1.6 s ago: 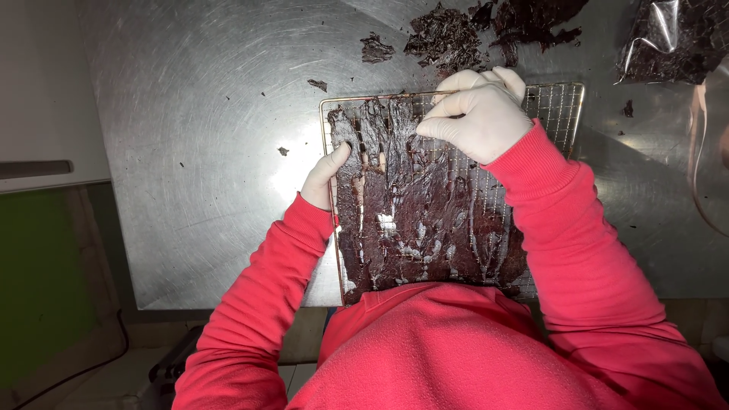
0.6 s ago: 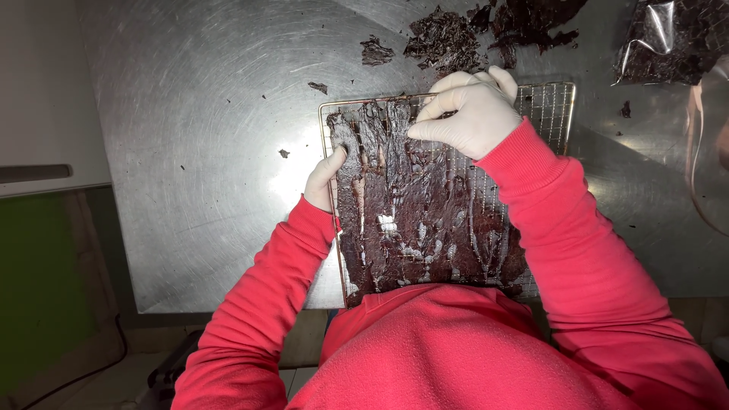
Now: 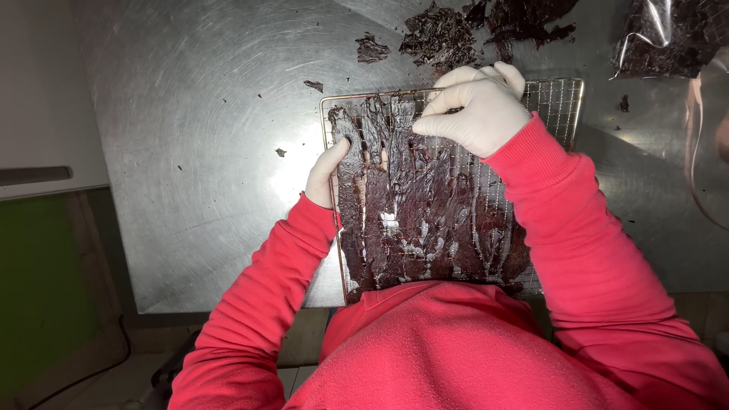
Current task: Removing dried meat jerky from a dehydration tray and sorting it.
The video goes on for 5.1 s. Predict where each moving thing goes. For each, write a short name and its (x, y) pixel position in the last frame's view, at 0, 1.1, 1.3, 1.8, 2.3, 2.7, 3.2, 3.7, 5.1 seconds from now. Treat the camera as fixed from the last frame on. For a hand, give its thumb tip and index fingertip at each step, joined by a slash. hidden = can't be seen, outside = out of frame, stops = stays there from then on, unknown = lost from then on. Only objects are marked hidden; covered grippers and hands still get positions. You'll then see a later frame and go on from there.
left hand: (340, 143)/(359, 140) (349, 139)/(374, 148) (343, 142)/(372, 149) (338, 141)/(371, 141) (345, 139)/(378, 140) (338, 117)/(366, 110) (344, 102)/(364, 105) (345, 104)/(365, 102) (342, 102)/(362, 98)
right hand: (416, 130)/(425, 124) (422, 127)/(430, 124) (423, 129)/(430, 127) (423, 127)/(429, 125) (432, 83)/(445, 85) (376, 83)/(384, 95) (375, 88)/(377, 93) (377, 84)/(376, 87) (367, 83)/(373, 99)

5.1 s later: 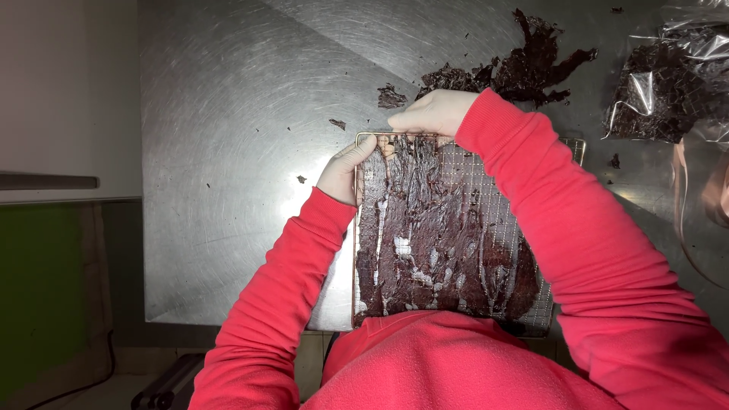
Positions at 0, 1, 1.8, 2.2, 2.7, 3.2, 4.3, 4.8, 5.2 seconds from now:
broad piece of dark jerky: (417, 175) (419, 175) (417, 177) (418, 176) (420, 178) (424, 170) (424, 169) (427, 169) (441, 150)
left hand: (369, 138)/(386, 136) (372, 138)/(388, 138) (372, 139)/(387, 145) (373, 139)/(391, 145) (372, 140)/(392, 150) (371, 133)/(392, 146) (372, 148)/(391, 161) (374, 147)/(393, 164) (376, 144)/(398, 165)
right hand: (392, 124)/(394, 138) (398, 127)/(394, 137) (393, 135)/(398, 146) (391, 124)/(409, 133) (410, 138)/(406, 137) (427, 135)/(421, 130) (423, 134)/(423, 127) (436, 138)/(433, 132) (459, 118)/(455, 111)

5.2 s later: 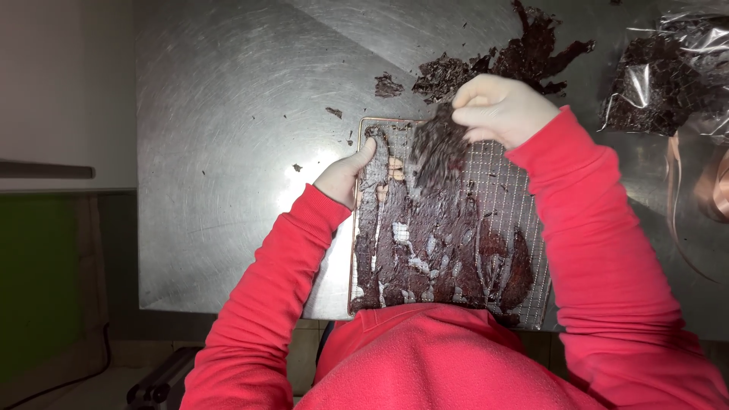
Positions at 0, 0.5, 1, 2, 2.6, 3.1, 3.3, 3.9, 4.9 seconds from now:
wire mesh dehydrator tray: (458, 223) (461, 226) (463, 216) (455, 209) (466, 208) (464, 208) (466, 205) (457, 212) (461, 217)
broad piece of dark jerky: (439, 148) (538, 51) (544, 52) hidden hidden hidden hidden hidden hidden
long strip of jerky: (372, 177) (374, 180) (378, 175) (373, 143) (381, 135) (384, 147) (386, 146) (372, 154) (373, 169)
left hand: (372, 141)/(395, 162) (371, 146)/(391, 151) (362, 164)/(374, 161) (359, 142)/(371, 135) (359, 141)/(371, 136) (359, 137)/(372, 137) (359, 141)/(370, 137) (354, 126)/(368, 129) (352, 132)/(361, 130)
right hand: (457, 115)/(454, 107) (583, 26)/(588, 16) (611, 145)/(609, 134) (371, 167)/(371, 157) (383, 173)/(371, 164) (462, 54)/(461, 58) (490, 32)/(490, 34) (365, 89)/(363, 100) (366, 116)/(370, 127)

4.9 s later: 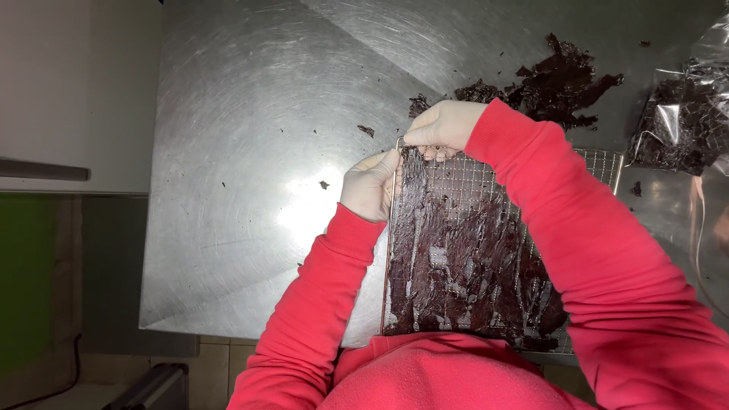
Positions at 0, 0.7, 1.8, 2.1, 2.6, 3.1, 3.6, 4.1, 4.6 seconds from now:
left hand: (391, 154)/(399, 152) (394, 167)/(403, 166) (398, 182)/(408, 189) (397, 197)/(402, 207) (400, 196)/(404, 208) (393, 216)/(398, 229) (395, 217)/(398, 227) (393, 228)/(396, 235) (393, 229)/(393, 235)
right hand: (408, 139)/(409, 151) (410, 135)/(408, 146) (410, 137)/(416, 135) (412, 132)/(414, 135) (412, 136)/(417, 140) (414, 132)/(416, 139) stops

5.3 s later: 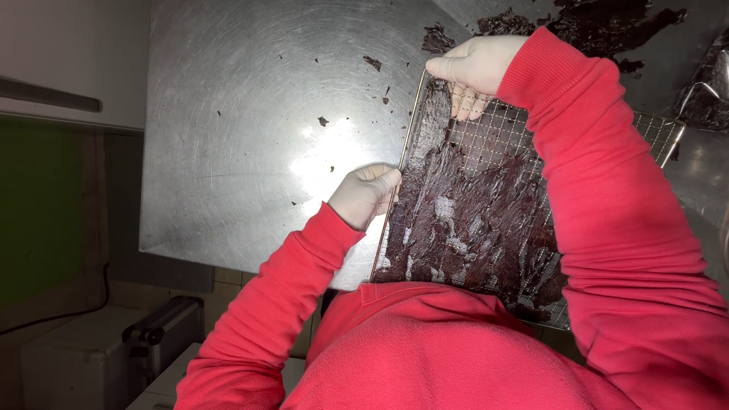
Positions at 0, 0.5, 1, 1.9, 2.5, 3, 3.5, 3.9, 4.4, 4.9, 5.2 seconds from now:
wire mesh dehydrator tray: (514, 200) (514, 200) (513, 198) (512, 197) (512, 191) (509, 192) (498, 178) (501, 169) (509, 171) (505, 165) (507, 165)
long strip of jerky: (428, 128) (430, 126) (428, 126) (423, 125) (424, 131) (509, 62) outside stops
short strip of jerky: hidden hidden hidden hidden hidden hidden (423, 170) (429, 156) stops
left hand: (397, 175)/(402, 182) (394, 188)/(399, 192) (394, 189)/(397, 193) (391, 179)/(399, 177) (389, 173)/(400, 171) (385, 173)/(400, 172) (376, 161)/(391, 166) (379, 145)/(394, 153) (416, 104)/(429, 116) stops
right hand: (429, 65)/(433, 70) (435, 60)/(436, 70) (426, 63)/(432, 64) (490, 74)/(487, 82) (415, 183)/(443, 164) (483, 131)/(506, 130) outside (464, 37)/(481, 36) (458, 33)/(477, 47) (451, 28)/(466, 43) (453, 25)/(470, 48)

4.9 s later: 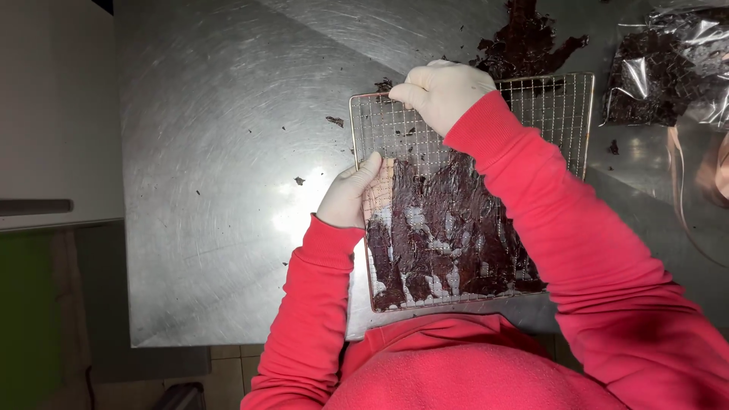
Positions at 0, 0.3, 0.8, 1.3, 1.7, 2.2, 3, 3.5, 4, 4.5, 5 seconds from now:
wire mesh dehydrator tray: (469, 196) (471, 195) (470, 193) (471, 195) (473, 195) (483, 195) (475, 197) (481, 194) (478, 196) (470, 194) (476, 161)
short strip of jerky: (402, 199) (403, 200) (403, 202) (403, 204) (410, 203) (415, 204) (397, 204) (401, 190) (395, 188) (523, 36) hidden
left hand: (374, 155)/(390, 163) (376, 155)/(391, 167) (373, 153)/(391, 169) (374, 151)/(392, 176) (377, 152)/(405, 172) (374, 155)/(412, 168) (381, 155)/(419, 173) (364, 148)/(405, 145) (355, 146)/(406, 154) (352, 147)/(417, 177) (327, 143)/(395, 161)
right hand: (394, 93)/(410, 101) (395, 90)/(414, 103) (391, 92)/(410, 103) (393, 95)/(408, 107) (394, 96)/(409, 104) (397, 96)/(409, 99) (400, 99)/(414, 109) (396, 200)/(417, 173) (394, 203)/(409, 171) (532, 9)/outside (670, 38)/(648, 44)

